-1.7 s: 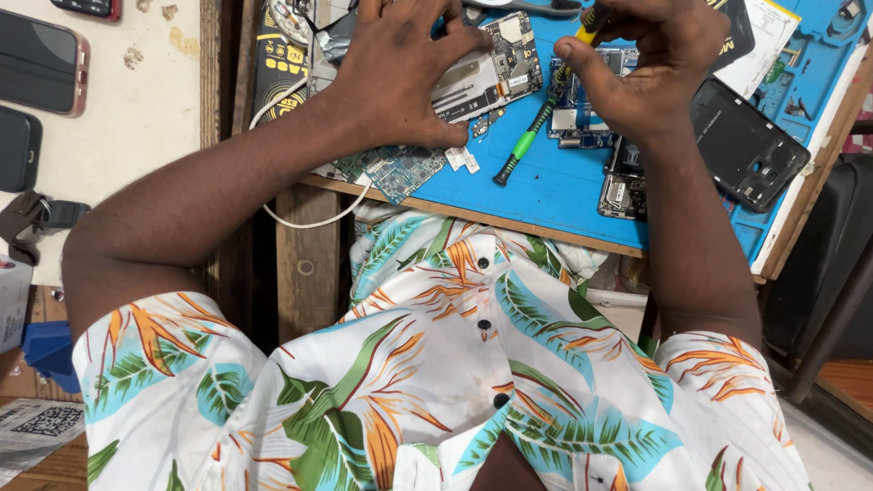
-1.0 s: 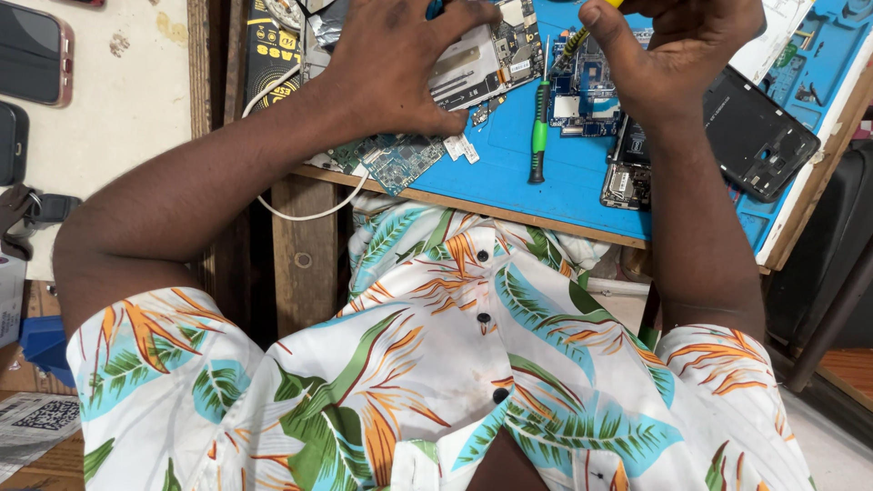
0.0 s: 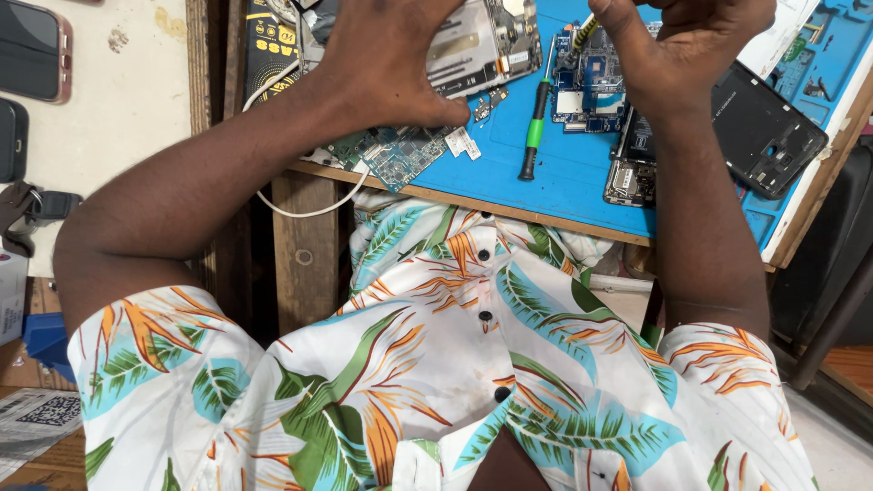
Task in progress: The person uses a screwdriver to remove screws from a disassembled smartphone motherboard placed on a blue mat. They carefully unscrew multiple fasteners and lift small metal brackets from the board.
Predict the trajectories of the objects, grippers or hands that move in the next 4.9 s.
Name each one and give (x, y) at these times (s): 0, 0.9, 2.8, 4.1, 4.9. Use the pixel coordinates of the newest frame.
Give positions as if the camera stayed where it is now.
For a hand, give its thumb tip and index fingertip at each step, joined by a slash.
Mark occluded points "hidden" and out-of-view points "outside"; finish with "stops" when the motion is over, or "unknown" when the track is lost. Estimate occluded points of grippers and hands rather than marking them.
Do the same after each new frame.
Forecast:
yellow and black screwdriver: (595, 16) (520, 55) hidden hidden outside
opened smartphone chassis with motherboard: (470, 43) (459, 30) hidden (472, 48) (480, 36)
right hand: (613, 11)/outside (514, 77)/(569, 29) unknown

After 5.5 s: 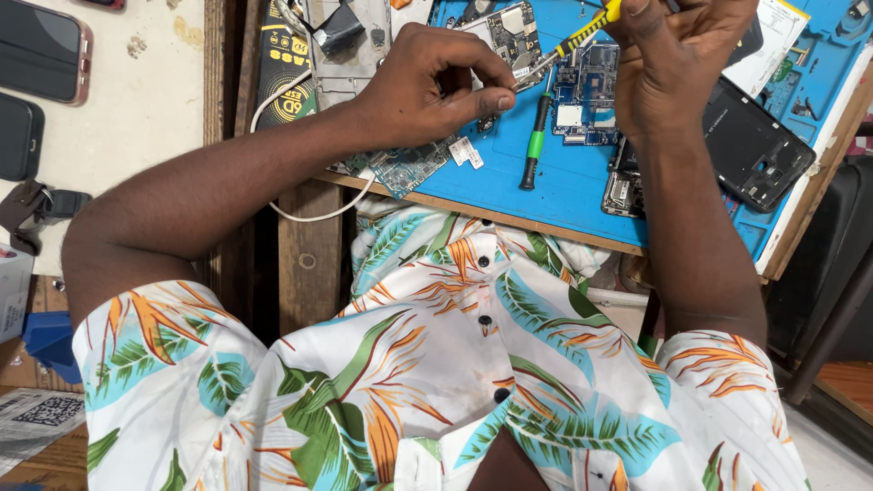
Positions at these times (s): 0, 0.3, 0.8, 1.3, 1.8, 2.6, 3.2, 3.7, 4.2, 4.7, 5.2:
yellow and black screwdriver: (606, 14) (615, 12) (618, 14) (620, 15) (626, 18) (623, 11) (604, 15) (597, 19) (576, 44) (576, 42) (573, 24)
left hand: (508, 99)/(505, 93) (506, 98)/(506, 87) (505, 98)/(506, 85) (504, 95)/(504, 85) (503, 92)/(497, 85) (490, 105)/(499, 60) (483, 106)/(493, 66) (480, 107)/(492, 67) (481, 105)/(490, 63) (478, 108)/(490, 62) (476, 106)/(488, 54)
right hand: (639, 5)/outside (647, 5)/outside (651, 9)/outside (649, 16)/outside (624, 37)/outside (618, 31)/outside (599, 32)/outside (590, 32)/outside (578, 53)/(608, 30) (563, 60)/(615, 18) (565, 43)/outside

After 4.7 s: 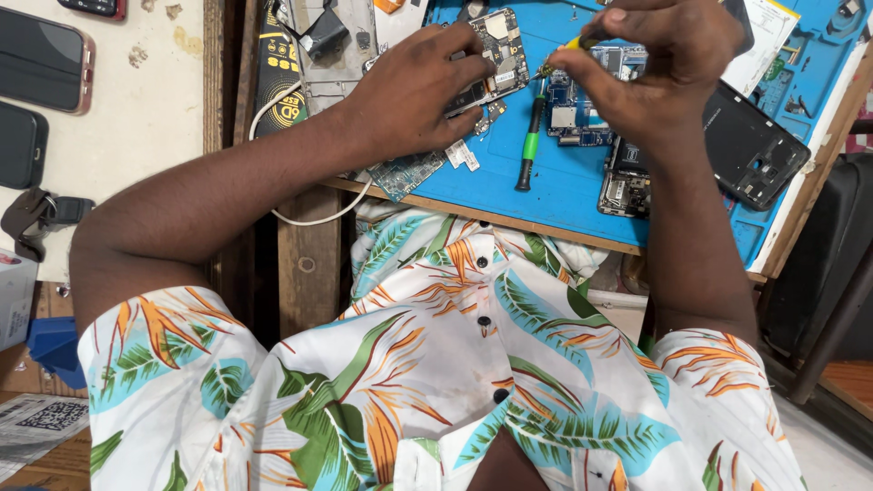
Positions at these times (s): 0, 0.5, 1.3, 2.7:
yellow and black screwdriver: (569, 50) (566, 33) (569, 46) (571, 38)
right hand: (557, 68)/(606, 27) (559, 51)/outside (566, 60)/(603, 9) (564, 62)/(603, 14)

